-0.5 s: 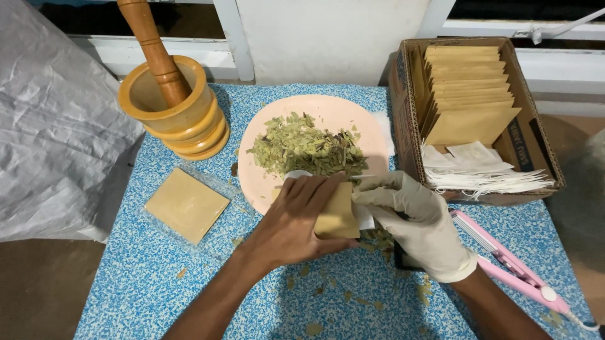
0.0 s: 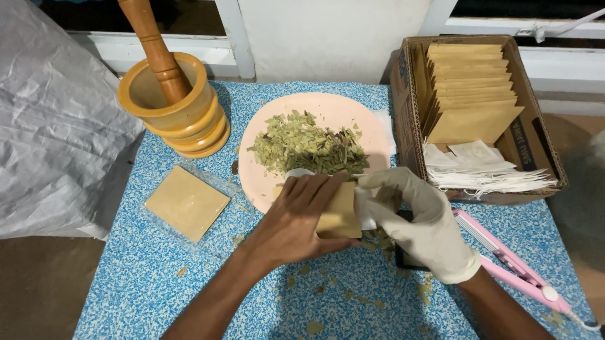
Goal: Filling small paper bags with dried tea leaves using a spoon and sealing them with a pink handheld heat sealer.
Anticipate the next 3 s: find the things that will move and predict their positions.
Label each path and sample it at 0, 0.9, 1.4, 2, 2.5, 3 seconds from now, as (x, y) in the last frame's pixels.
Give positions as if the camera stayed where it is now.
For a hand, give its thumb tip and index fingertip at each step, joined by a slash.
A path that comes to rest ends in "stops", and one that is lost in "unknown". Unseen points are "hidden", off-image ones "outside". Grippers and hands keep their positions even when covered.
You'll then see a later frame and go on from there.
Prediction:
brown paper pouch: (335, 212) (338, 214) (339, 217) (338, 224) (339, 226) (343, 227)
white tea bag: (365, 213) (365, 218) (363, 215) (364, 232) hidden hidden
left hand: (355, 247)/(345, 176) (356, 250)/(349, 177) (359, 257)/(347, 181) (358, 264)/(355, 184) (358, 266)/(354, 185) (359, 261)/(353, 190)
right hand: (365, 204)/(364, 186) (357, 208)/(357, 207) (379, 226)/(368, 184) (380, 222)/(365, 220) (374, 225)/(370, 226) (369, 238)/(361, 233)

